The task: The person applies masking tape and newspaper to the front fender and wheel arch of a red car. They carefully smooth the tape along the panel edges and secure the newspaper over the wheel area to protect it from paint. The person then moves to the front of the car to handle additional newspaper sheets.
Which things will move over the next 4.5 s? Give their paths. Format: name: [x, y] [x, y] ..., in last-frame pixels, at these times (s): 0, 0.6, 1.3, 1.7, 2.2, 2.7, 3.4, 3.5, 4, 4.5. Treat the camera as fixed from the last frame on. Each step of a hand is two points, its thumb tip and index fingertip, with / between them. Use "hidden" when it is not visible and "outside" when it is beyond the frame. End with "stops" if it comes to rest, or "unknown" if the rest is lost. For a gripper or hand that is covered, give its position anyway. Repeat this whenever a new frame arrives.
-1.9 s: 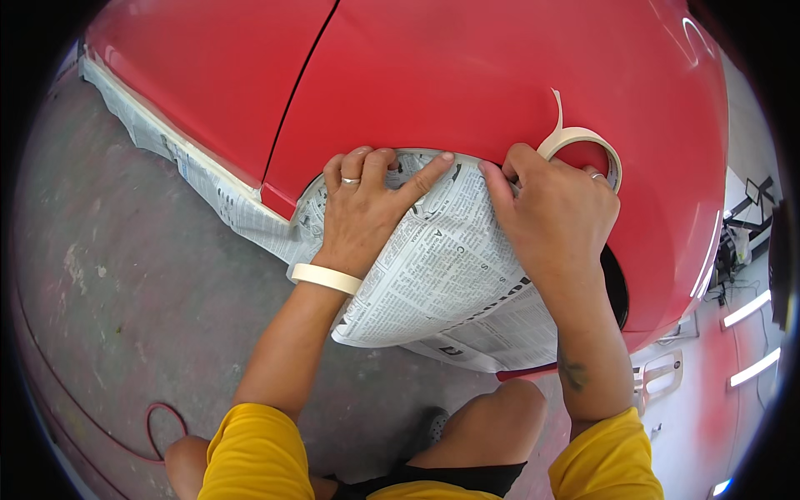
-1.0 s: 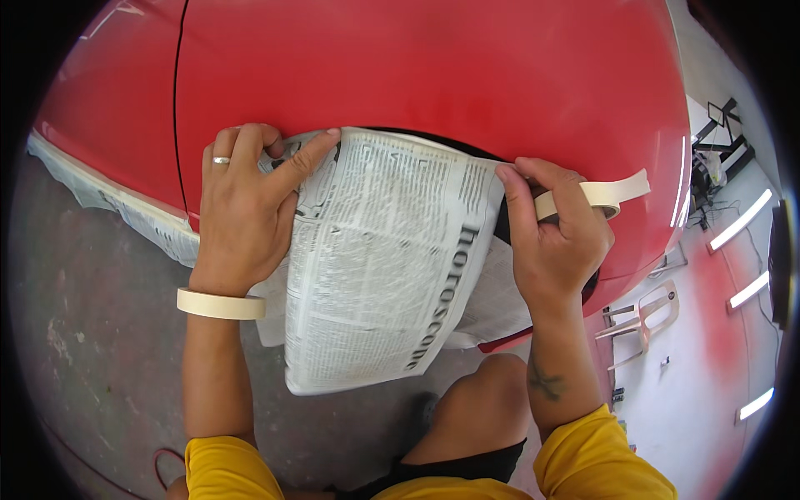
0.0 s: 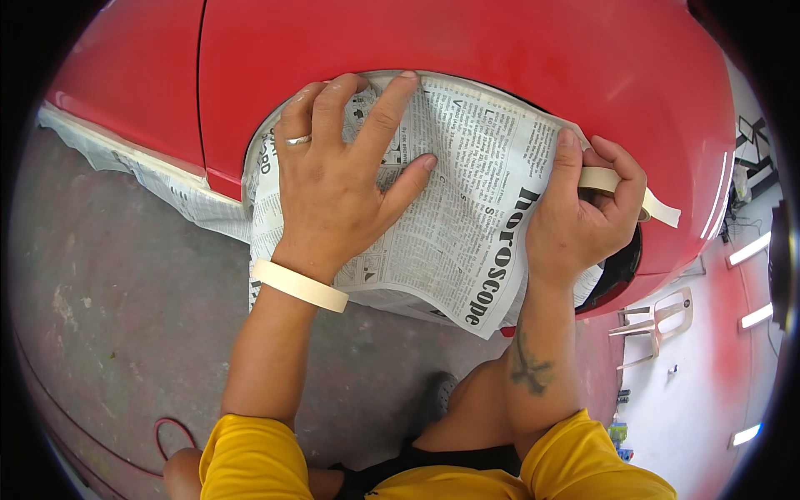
masking tape roll: [608, 189] [603, 193] [605, 193] [598, 192] [603, 222] [598, 225] [637, 209] [640, 209] [627, 223] [629, 219]
horoscope newspaper sheet: [406, 219] [419, 221] [438, 235] [443, 242] [453, 242] [446, 241] [377, 188] [375, 185] [445, 254] [446, 251]
left hand: [413, 158]/[411, 80] [422, 154]/[434, 88] [432, 153]/[490, 104] [449, 145]/[528, 117] [461, 138]/[538, 119] [460, 137]/[536, 113] [514, 136]/[501, 120] [513, 141]/[503, 123] [499, 135]/[507, 101] [503, 141]/[516, 112]
right hand: [570, 131]/[589, 142] [550, 131]/[581, 152] [557, 131]/[586, 144] [553, 139]/[571, 160] [534, 169]/[562, 136] [520, 164]/[568, 124] [593, 150]/[582, 135] [588, 144]/[576, 140] [558, 145]/[559, 153] [564, 139]/[560, 144]

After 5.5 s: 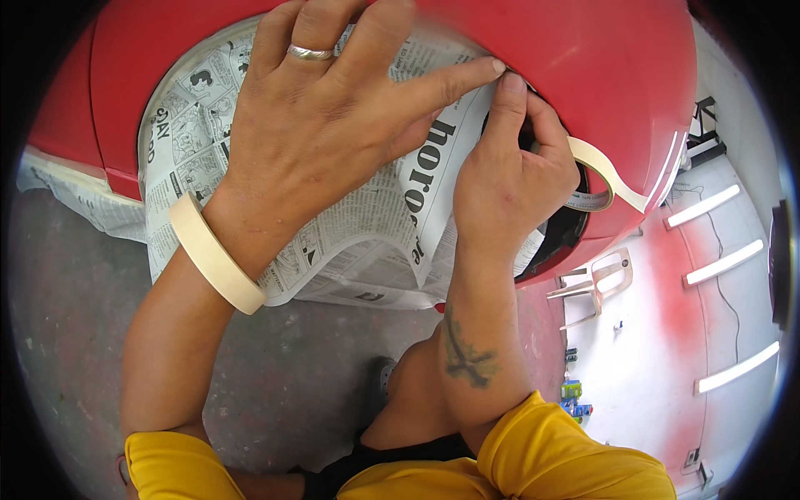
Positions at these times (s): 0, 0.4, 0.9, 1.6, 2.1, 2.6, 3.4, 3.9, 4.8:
masking tape roll: [585, 175] [586, 170] [589, 165] [641, 166] [621, 78] [699, 248] [496, 132] [500, 179] [509, 197]
horoscope newspaper sheet: [350, 206] [351, 204] [368, 226] [318, 175] [318, 175] [318, 175] [283, 164] [303, 153] [288, 159]
left hand: [409, 82]/[460, 58] [407, 84]/[459, 56] [440, 109]/[477, 75] outside [208, 63]/[139, 8] [159, 159]/[102, 147] [200, 206]/[178, 172] [202, 168]/[176, 142] [189, 213]/[176, 202]
right hand: [509, 75]/[499, 80] [513, 77]/[487, 90] [525, 87]/[493, 102] [520, 89]/[589, 52] [504, 50]/outside [583, 154]/[629, 109] [404, 175]/[388, 121] [418, 191]/[365, 141] [430, 190]/[374, 147]

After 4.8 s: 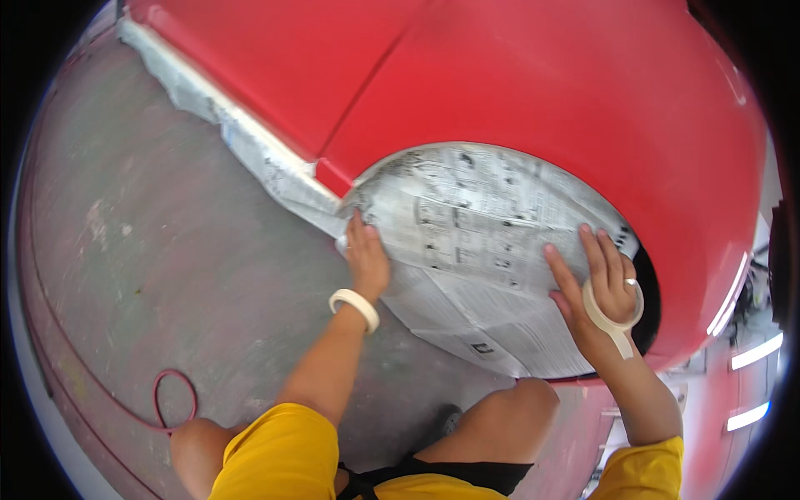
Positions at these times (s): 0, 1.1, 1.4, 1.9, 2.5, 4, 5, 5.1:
masking tape roll: [612, 304] [525, 417] [549, 418] [521, 418] [584, 385] [565, 388] [441, 366] [432, 367]
horoscope newspaper sheet: [481, 229] [507, 239] [507, 239] [507, 239] [507, 239] [494, 215] [481, 245] [481, 245]
short masking tape strip: hidden hidden hidden hidden [581, 353] [604, 309] stops
left hand: [368, 227]/[354, 211] [338, 234]/[333, 232] [498, 370]/[505, 336] [479, 388]/[484, 378] [575, 332]/[582, 318] [601, 280]/[608, 257] [421, 381]/[429, 358] [414, 380]/[422, 354]
right hand: [567, 286]/[551, 250] [510, 424]/[540, 377] [537, 440]/[551, 405] [521, 419]/[532, 394] [567, 358]/[559, 357] [561, 341]/[564, 359] [420, 389]/[480, 342] [415, 390]/[469, 341]

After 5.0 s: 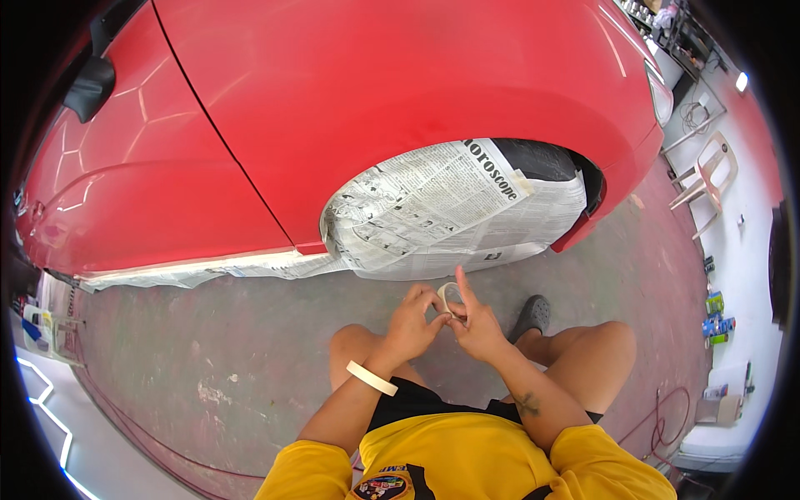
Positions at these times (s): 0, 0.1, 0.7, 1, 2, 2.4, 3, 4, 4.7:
masking tape roll: [451, 300] [449, 304] [442, 333] [441, 324] [418, 291] [411, 292] hidden [422, 316] [396, 278]
short masking tape strip: hidden hidden hidden hidden [369, 277] [364, 265] [363, 260] hidden hidden
left hand: [447, 317]/[440, 301] [444, 320]/[436, 301] [433, 326]/[427, 321] [423, 325]/[416, 329] [362, 278]/[358, 277] [364, 265]/[359, 265] [368, 257]/[361, 261] [341, 294]/[332, 299] [362, 292]/[351, 286]
right hand: [452, 322]/[463, 267] [450, 324]/[458, 271] [447, 344]/[436, 294] [440, 322]/[434, 290] [392, 281]/[374, 254] [386, 282]/[367, 253] [387, 282]/[365, 255] [417, 319]/[403, 289] [410, 300]/[403, 293]

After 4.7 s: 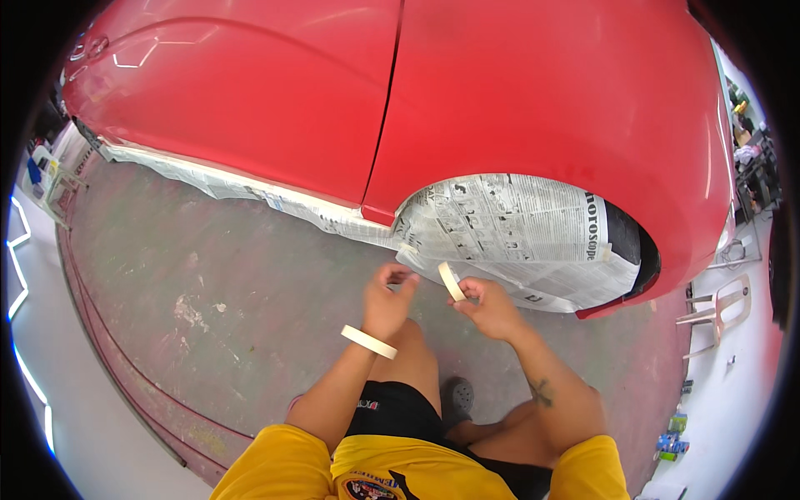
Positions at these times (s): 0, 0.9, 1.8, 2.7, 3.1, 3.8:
masking tape roll: [452, 282] [410, 299] [419, 290] [423, 280] [420, 275] [432, 260]
left hand: [410, 280]/[400, 271] [354, 241]/[339, 218] [417, 304]/[407, 282] [416, 293]/[414, 271] [398, 262]/[401, 258] [394, 251]/[391, 252]
right hand: [457, 309]/[452, 299] [417, 318]/[415, 309] [425, 317]/[419, 302] [429, 311]/[421, 294] [421, 300]/[414, 283] [431, 275]/[432, 246]

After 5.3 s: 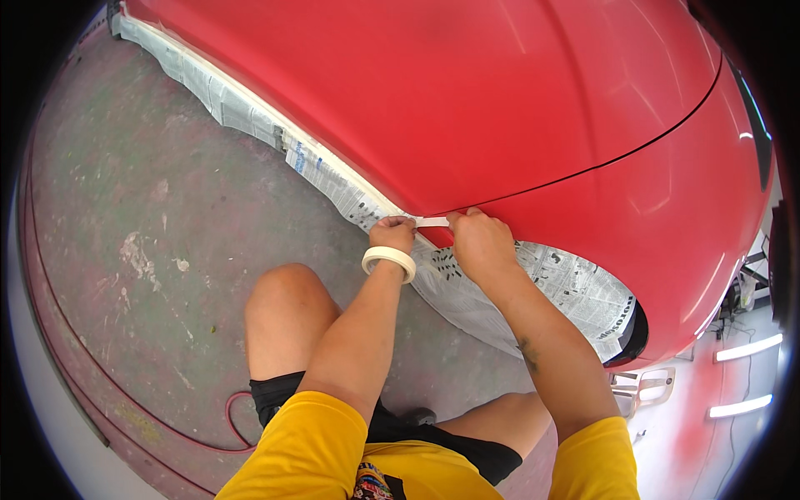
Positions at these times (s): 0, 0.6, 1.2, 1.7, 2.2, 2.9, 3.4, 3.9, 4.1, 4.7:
left hand: [412, 219]/[410, 220] [413, 221]/[407, 223] [419, 230]/[414, 221] [417, 229]/[415, 219] [415, 232]/[417, 219] [418, 234]/[422, 219] [417, 235]/[425, 220] [420, 251]/[437, 232] [415, 253]/[435, 232] [417, 263]/[443, 237]
right hand: [463, 236]/[459, 226] [470, 241]/[466, 231] [466, 242]/[460, 234] [464, 245]/[462, 239] [462, 254]/[453, 240] [452, 262]/[446, 240] [448, 260]/[447, 244] [456, 270]/[449, 245] [463, 280]/[457, 253] [457, 274]/[456, 253]

